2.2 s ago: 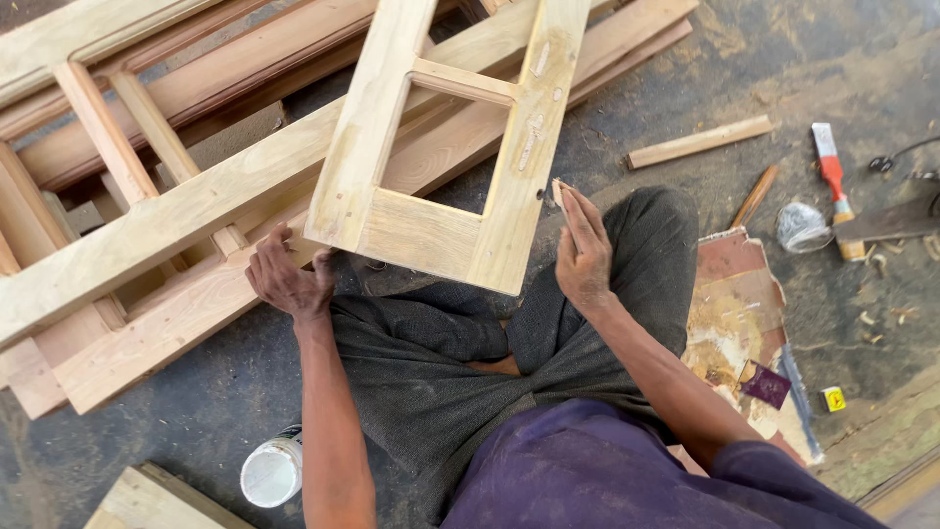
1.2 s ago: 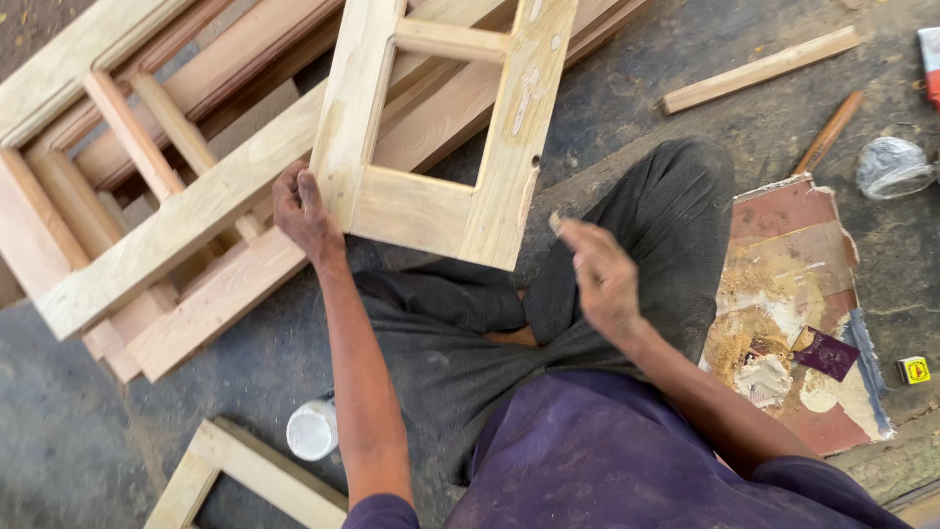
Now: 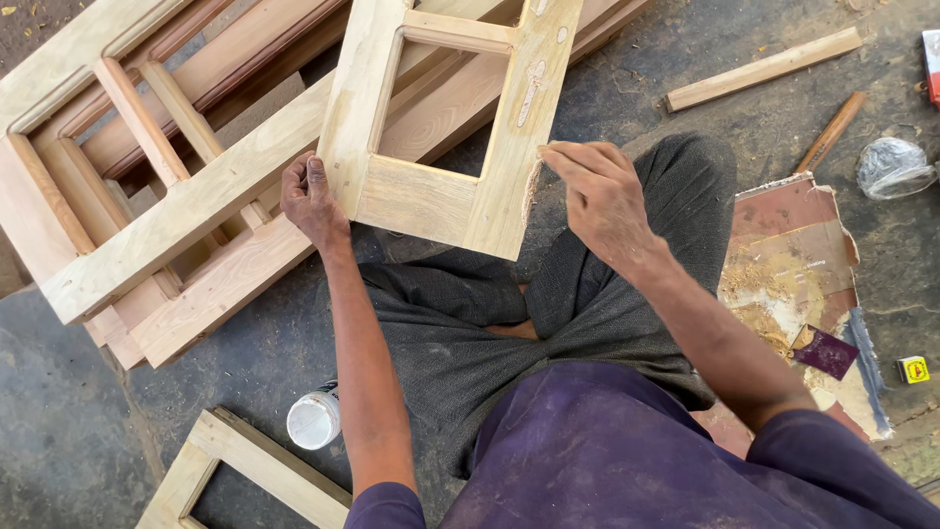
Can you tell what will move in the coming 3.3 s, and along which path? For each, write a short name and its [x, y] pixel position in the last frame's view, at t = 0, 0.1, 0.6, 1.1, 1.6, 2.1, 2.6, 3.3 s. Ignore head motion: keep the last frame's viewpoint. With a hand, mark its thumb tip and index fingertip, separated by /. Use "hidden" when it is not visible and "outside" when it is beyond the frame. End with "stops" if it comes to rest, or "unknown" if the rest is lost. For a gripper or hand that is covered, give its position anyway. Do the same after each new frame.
metal putty scraper blade: [546, 153] [531, 154] [523, 220] [593, 179] [569, 181] [556, 184] [549, 208] [583, 184]
left hand: [317, 157]/[316, 157] [316, 156]/[316, 158] [316, 158]/[316, 160] [318, 144]/[319, 148] [325, 138]/[328, 146] [327, 143]/[328, 149] [331, 143]/[326, 160] [329, 132]/[327, 148]
right hand: [569, 174]/[548, 154] [551, 174]/[531, 153] [541, 238]/[535, 230] [590, 191]/[589, 160] [561, 201]/[579, 160] [543, 208]/[564, 161] [552, 234]/[544, 191] [599, 164]/[574, 162]

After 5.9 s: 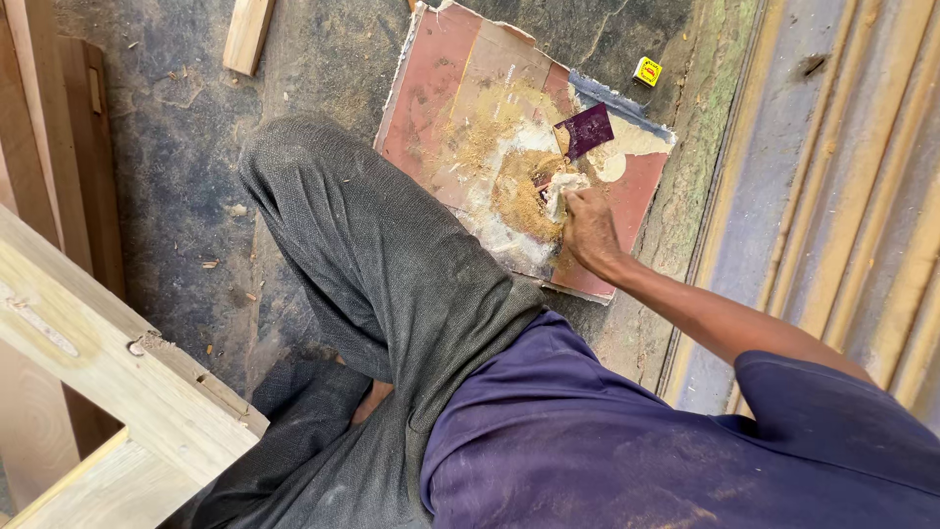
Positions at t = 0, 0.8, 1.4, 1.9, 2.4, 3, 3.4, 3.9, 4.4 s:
long pale wooden window frame with putty patches: [96, 353] outside outside outside outside outside outside outside outside
metal putty scraper blade: [568, 193] [616, 123] outside [60, 404] [120, 431] [123, 445] [126, 436] [107, 462] [90, 445]
left hand: [28, 502]/[43, 503] [32, 472]/[53, 467] outside outside outside outside/[7, 479] outside/[2, 485] outside/[3, 478] outside/[10, 472]
right hand: [575, 211]/[564, 199] [624, 131]/[600, 111] [7, 268]/outside [126, 383]/[59, 419] [161, 405]/[123, 441] [147, 426]/[146, 452] [114, 420]/[123, 434] [77, 440]/[111, 454] [85, 422]/[94, 445]

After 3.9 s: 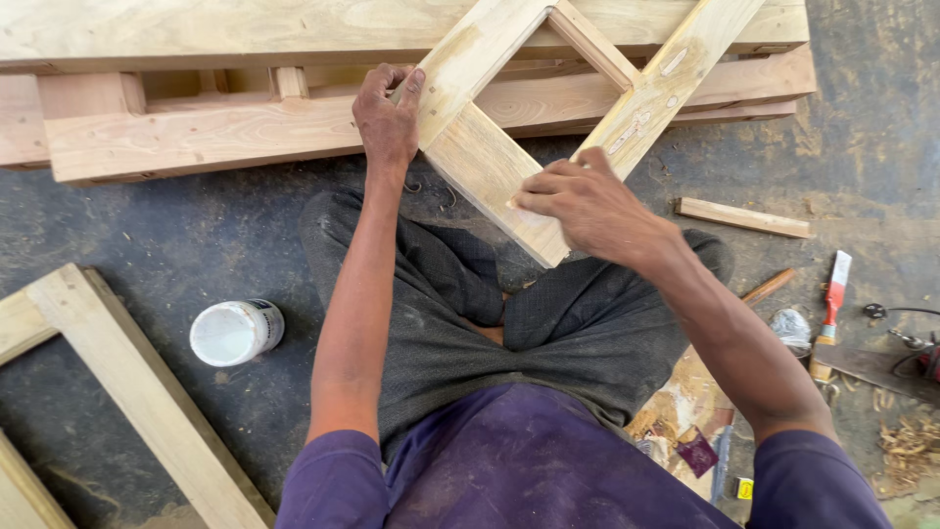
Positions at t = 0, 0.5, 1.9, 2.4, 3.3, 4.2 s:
long pale wooden window frame with putty patches: [593, 44] [595, 46] [596, 41] [602, 43] [586, 59] outside
metal putty scraper blade: [519, 203] [546, 198] hidden [670, 237] [741, 246] [701, 249]
left hand: [418, 73]/[415, 83] [419, 76]/[415, 85] [418, 68]/[415, 89] [434, 81]/[428, 87] [579, 253]/[556, 247] outside
right hand: [570, 200]/[521, 204] [591, 208]/[548, 201] [551, 226]/[524, 220] [664, 252]/[655, 217] [752, 258]/[756, 234] [713, 259]/[713, 238]

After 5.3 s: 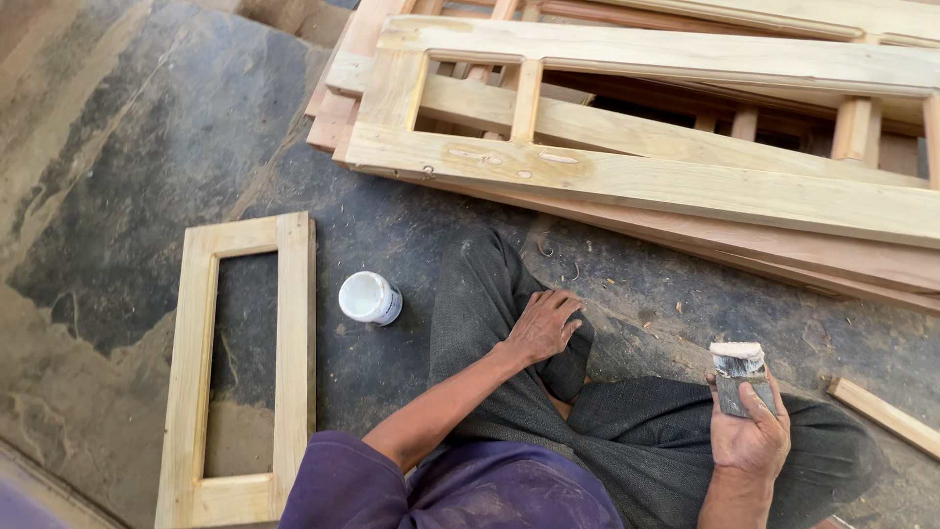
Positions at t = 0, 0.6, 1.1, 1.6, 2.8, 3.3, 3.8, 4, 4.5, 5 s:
long pale wooden window frame with putty patches: [587, 106] [587, 106] [586, 126] [634, 179] [742, 231] [737, 224] [735, 223] [736, 225] [727, 210] [736, 226]
metal putty scraper blade: [742, 378] [731, 380] [729, 373] [700, 353] [760, 410] [733, 399] [755, 409] [742, 397] [697, 403] [730, 395]
left hand: [578, 325]/[580, 306] [328, 149]/[312, 156] [367, 152]/[366, 162] [487, 246]/[476, 251] [675, 388]/[665, 387] [669, 381]/[659, 376] [656, 372]/[643, 370] [657, 374]/[642, 373] [646, 355]/[634, 355] [651, 366]/[637, 364]
right hand: [745, 386]/[755, 353] [734, 388]/[746, 354] [732, 382]/[743, 350] [705, 365]/[714, 337] [735, 413]/[788, 398] [705, 412]/[764, 382] [727, 420]/[774, 397] [715, 401]/[778, 385] [684, 422]/[709, 381] [704, 396]/[768, 379]

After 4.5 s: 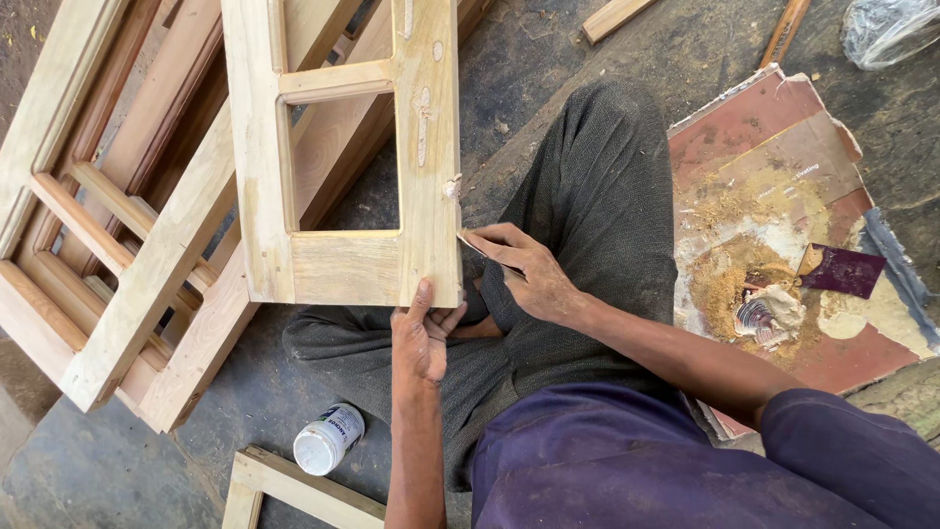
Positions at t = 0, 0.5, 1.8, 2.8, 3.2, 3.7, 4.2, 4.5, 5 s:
long pale wooden window frame with putty patches: [336, 79] [357, 76] [335, 74] [343, 70] [358, 63] [338, 64] [333, 57] [339, 50] [352, 33]
metal putty scraper blade: [486, 253] [482, 226] [468, 243] [425, 191] [415, 164] [453, 148] [454, 206] [422, 189] [428, 166]
left hand: [425, 282]/[436, 274] [437, 282]/[446, 274] [408, 280]/[419, 271] [404, 272]/[415, 265] [407, 272]/[417, 266] [404, 269]/[414, 261] [407, 266]/[417, 258] [407, 264]/[419, 255] [408, 263]/[423, 250]
right hand: [504, 268]/[465, 237] [479, 246]/[473, 187] [488, 262]/[452, 223] [473, 152]/[436, 206] [459, 140]/[427, 183] [471, 160]/[429, 134] [469, 216]/[445, 194] [457, 208]/[417, 185] [466, 173]/[427, 160]

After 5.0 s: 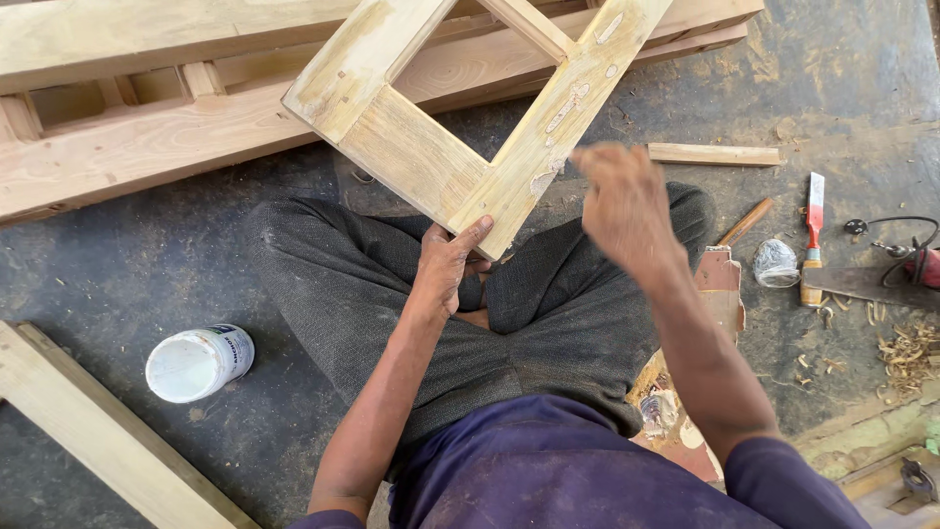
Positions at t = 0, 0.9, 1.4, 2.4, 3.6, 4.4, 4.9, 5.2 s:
long pale wooden window frame with putty patches: [529, 25] [526, 31] [543, 0] [640, 14] outside outside outside outside
metal putty scraper blade: [576, 162] [522, 214] [641, 219] [659, 227] [509, 61] outside outside outside
left hand: [486, 221]/[477, 221] [488, 219]/[480, 222] [466, 236]/[439, 202] [520, 246]/[519, 206] [268, 140]/[192, 109] [219, 154]/[145, 114] [229, 153]/[162, 121] [224, 144]/[160, 114]
right hand: [606, 188]/[578, 157] [553, 234]/[522, 214] [656, 225]/[642, 191] [673, 234]/[668, 199] [522, 126]/[517, 83] [383, 82]/[333, 60] outside outside

